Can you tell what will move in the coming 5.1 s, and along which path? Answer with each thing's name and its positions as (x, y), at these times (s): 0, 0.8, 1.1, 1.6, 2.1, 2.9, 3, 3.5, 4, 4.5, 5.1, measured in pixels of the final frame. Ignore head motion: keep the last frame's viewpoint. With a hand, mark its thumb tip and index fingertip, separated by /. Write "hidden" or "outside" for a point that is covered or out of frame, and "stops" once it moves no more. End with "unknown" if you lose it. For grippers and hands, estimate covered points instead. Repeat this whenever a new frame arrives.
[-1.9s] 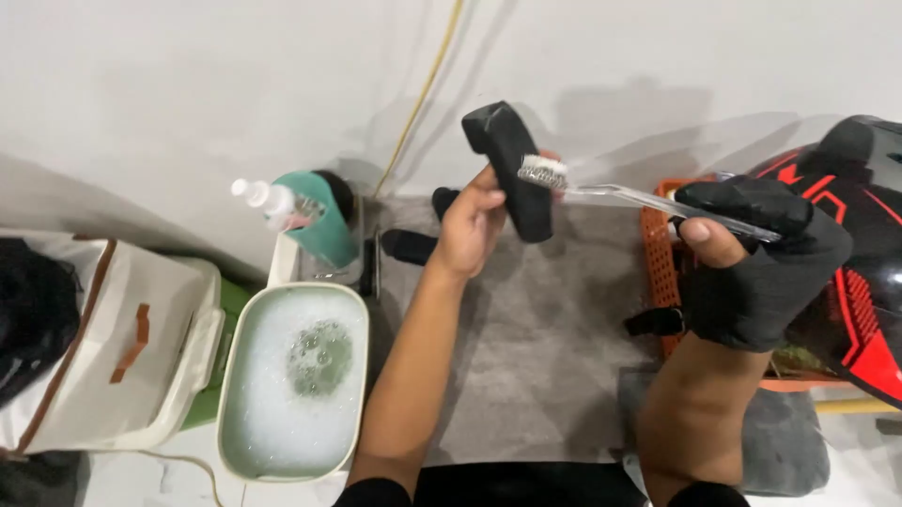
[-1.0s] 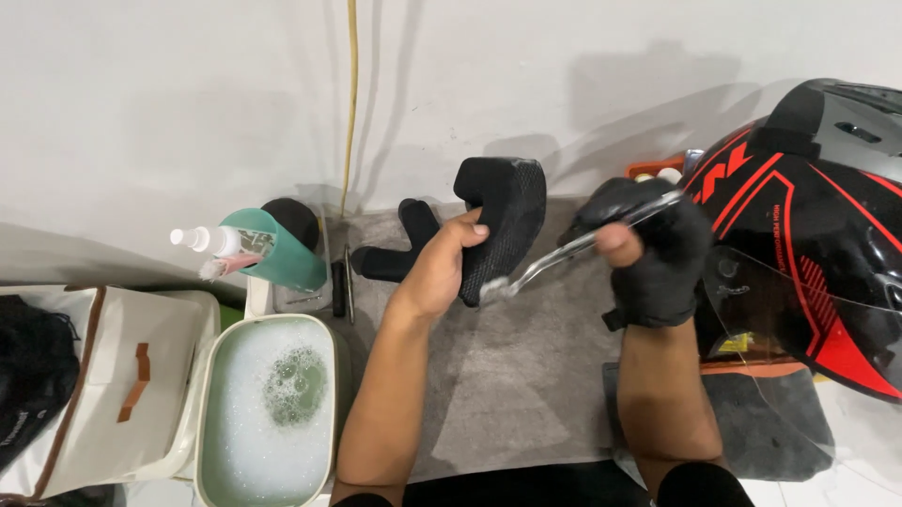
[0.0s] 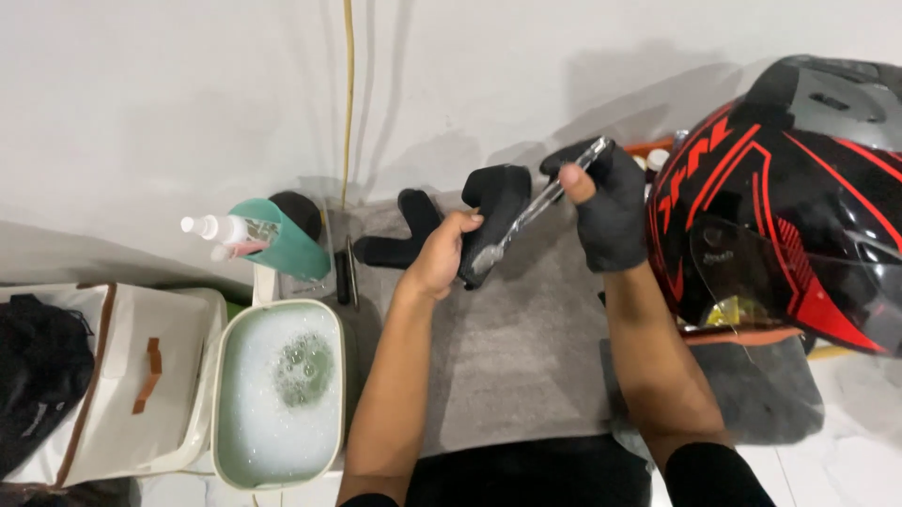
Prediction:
black helmet cheek pad: (496, 214) (489, 257) (490, 259) (481, 254) (480, 256) (469, 247) (469, 245) (464, 242) stops
clear plastic toothbrush: (543, 201) (541, 247) (534, 247) (536, 243) (522, 265) (538, 236) (517, 261) (521, 261) (520, 259) (520, 241) (523, 257)
left hand: (478, 222)/(502, 219) (483, 258)/(495, 261) (486, 253)/(488, 275) (477, 247)/(477, 274) (472, 246)/(478, 269) (458, 246)/(473, 267) (456, 244)/(475, 262) (451, 247)/(472, 256) (453, 246)/(475, 257) (446, 244)/(470, 255) (442, 243)/(469, 254)
right hand: (563, 161)/(563, 157) (560, 214)/(557, 217) (550, 215)/(550, 215) (555, 211)/(552, 216) (531, 233)/(534, 229) (573, 209)/(567, 213) (544, 226)/(541, 228) (542, 230)/(544, 238) (540, 231)/(542, 230) (543, 233)/(541, 225) (524, 245)/(535, 247)

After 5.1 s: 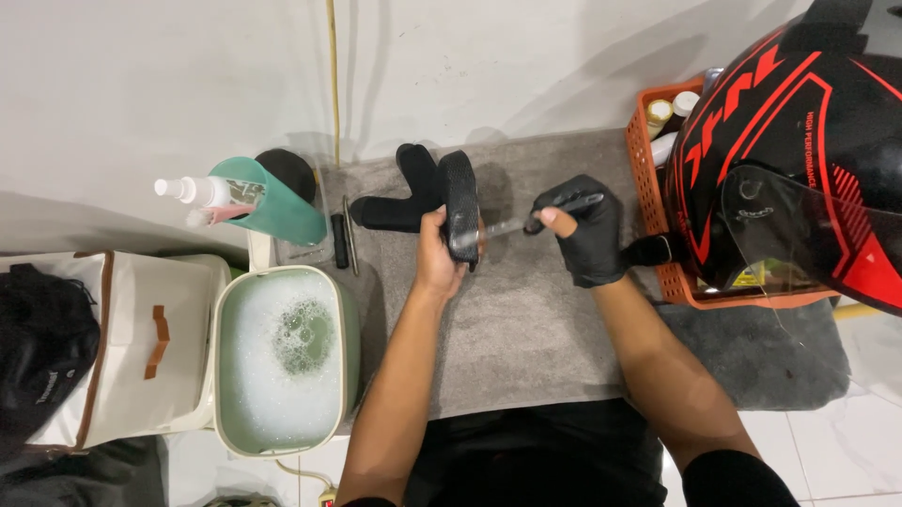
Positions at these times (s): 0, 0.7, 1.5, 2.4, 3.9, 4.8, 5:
right hand: (530, 207)/(542, 208) (549, 197)/(547, 196) (551, 205)/(550, 201) (553, 195)/(550, 192) (544, 200)/(543, 196) stops

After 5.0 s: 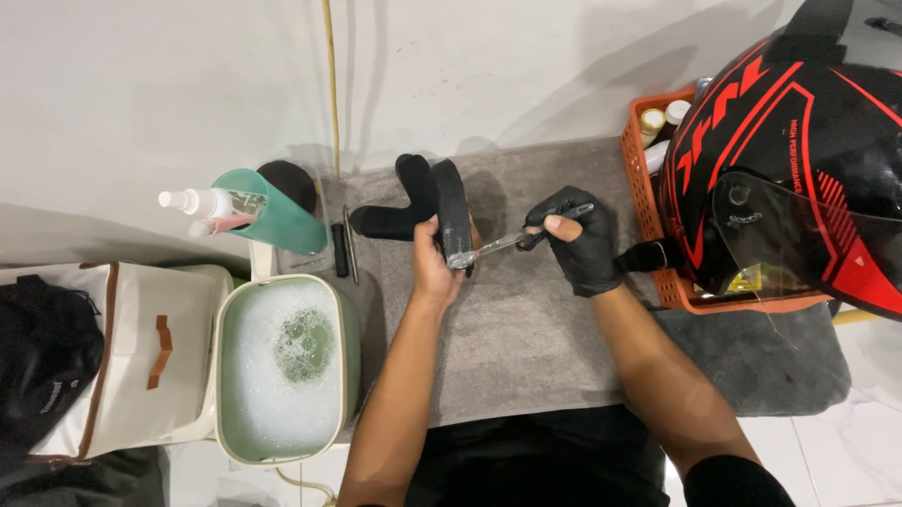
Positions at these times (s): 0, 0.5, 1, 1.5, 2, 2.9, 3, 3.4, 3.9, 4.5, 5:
clear plastic toothbrush: (521, 235) (526, 204) (535, 227) (530, 201) (532, 220) (534, 221) (533, 216) (531, 224) (524, 229) stops
left hand: (439, 216)/(464, 219) (436, 217)/(467, 224) (437, 216)/(464, 224) (445, 221)/(470, 232) (450, 226)/(470, 217) (445, 224)/(468, 224) (444, 221)/(471, 226) (433, 217)/(462, 224) (419, 222)/(456, 219) (417, 223)/(453, 219) (430, 222)/(460, 222)
right hand: (541, 214)/(539, 212) (557, 196)/(558, 190) (560, 202)/(556, 203) (560, 191)/(559, 187) (559, 197)/(559, 196) (564, 202)/(564, 201) (565, 199)/(565, 196) (556, 208)/(551, 204) (551, 211)/(551, 209) (548, 212)/(549, 208) (542, 215)/(544, 214)

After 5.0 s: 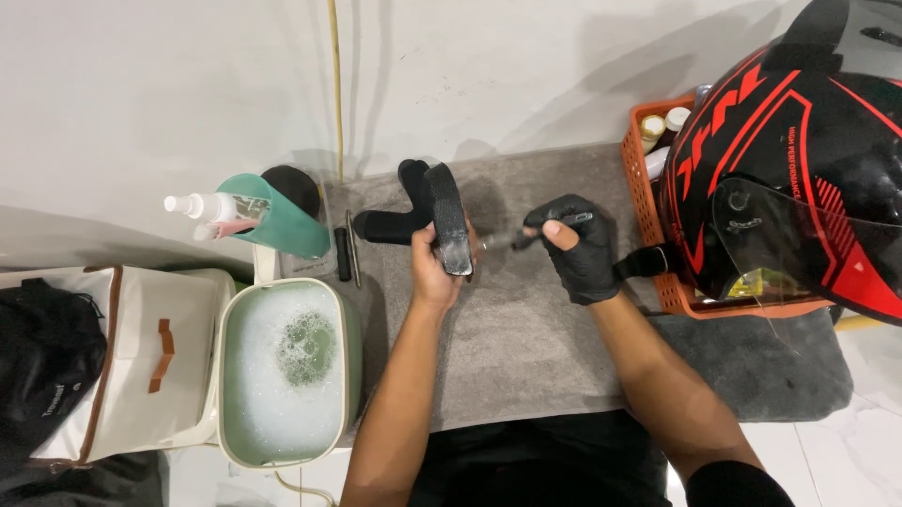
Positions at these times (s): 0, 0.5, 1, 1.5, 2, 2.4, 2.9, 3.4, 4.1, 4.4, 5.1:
black helmet cheek pad: (448, 217) (451, 218) (452, 217) (454, 218) (460, 220) (463, 223) (466, 223) (454, 222) (479, 199) (502, 193) (482, 198)
clear plastic toothbrush: (523, 235) (520, 245) (523, 243) (528, 215) (532, 220) (534, 213) (538, 229) (533, 213) (318, 346) (305, 330) (355, 355)
left hand: (432, 225)/(462, 225) (436, 222)/(461, 227) (437, 216)/(467, 228) (440, 223)/(469, 240) (448, 226)/(470, 227) (451, 230)/(470, 219) (450, 230)/(468, 214) (438, 226)/(469, 237) (479, 219)/(486, 209) (503, 220)/(493, 222) (513, 237)/(514, 195)
right hand: (543, 218)/(545, 217) (531, 227)/(534, 227) (539, 220)/(541, 220) (558, 202)/(558, 200) (562, 207)/(569, 205) (564, 202)/(568, 201) (566, 206)/(563, 207) (563, 202)/(559, 199) (306, 360)/(317, 342) (287, 339)/(287, 332) (367, 369)/(370, 365)

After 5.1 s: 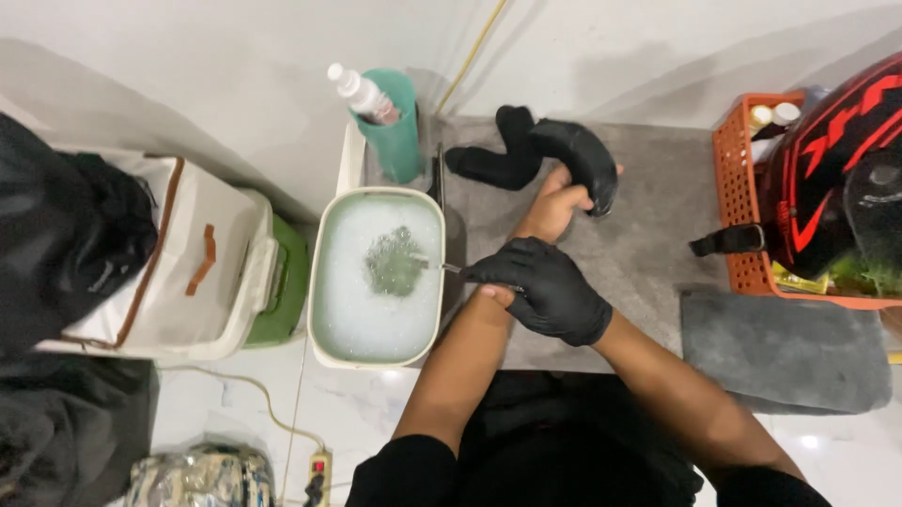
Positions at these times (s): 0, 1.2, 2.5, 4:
black helmet cheek pad: (584, 155) (568, 173) stops
clear plastic toothbrush: (465, 272) (641, 162) (634, 173) (637, 182)
left hand: (608, 198)/(616, 158) (593, 217)/(585, 203) (587, 220)/(581, 207) (590, 221)/(581, 212)
right hand: (477, 287)/(477, 285) (688, 150)/(670, 151) (670, 159)/(665, 159) (672, 161)/(668, 164)

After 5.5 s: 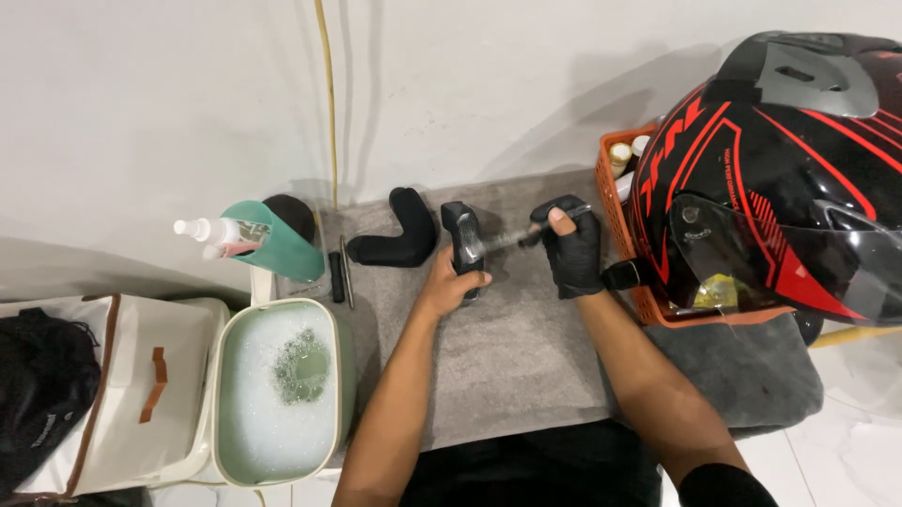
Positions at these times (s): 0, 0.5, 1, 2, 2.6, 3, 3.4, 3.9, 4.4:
clear plastic toothbrush: (528, 232) (530, 238) (532, 217) (537, 216) (537, 203) (538, 221) (536, 210) (533, 216) (537, 223)
right hand: (552, 207)/(545, 212) (547, 209)/(540, 215) (555, 200)/(552, 203) (563, 195)/(557, 198) (568, 193)/(562, 193) (568, 197)/(564, 203) stops

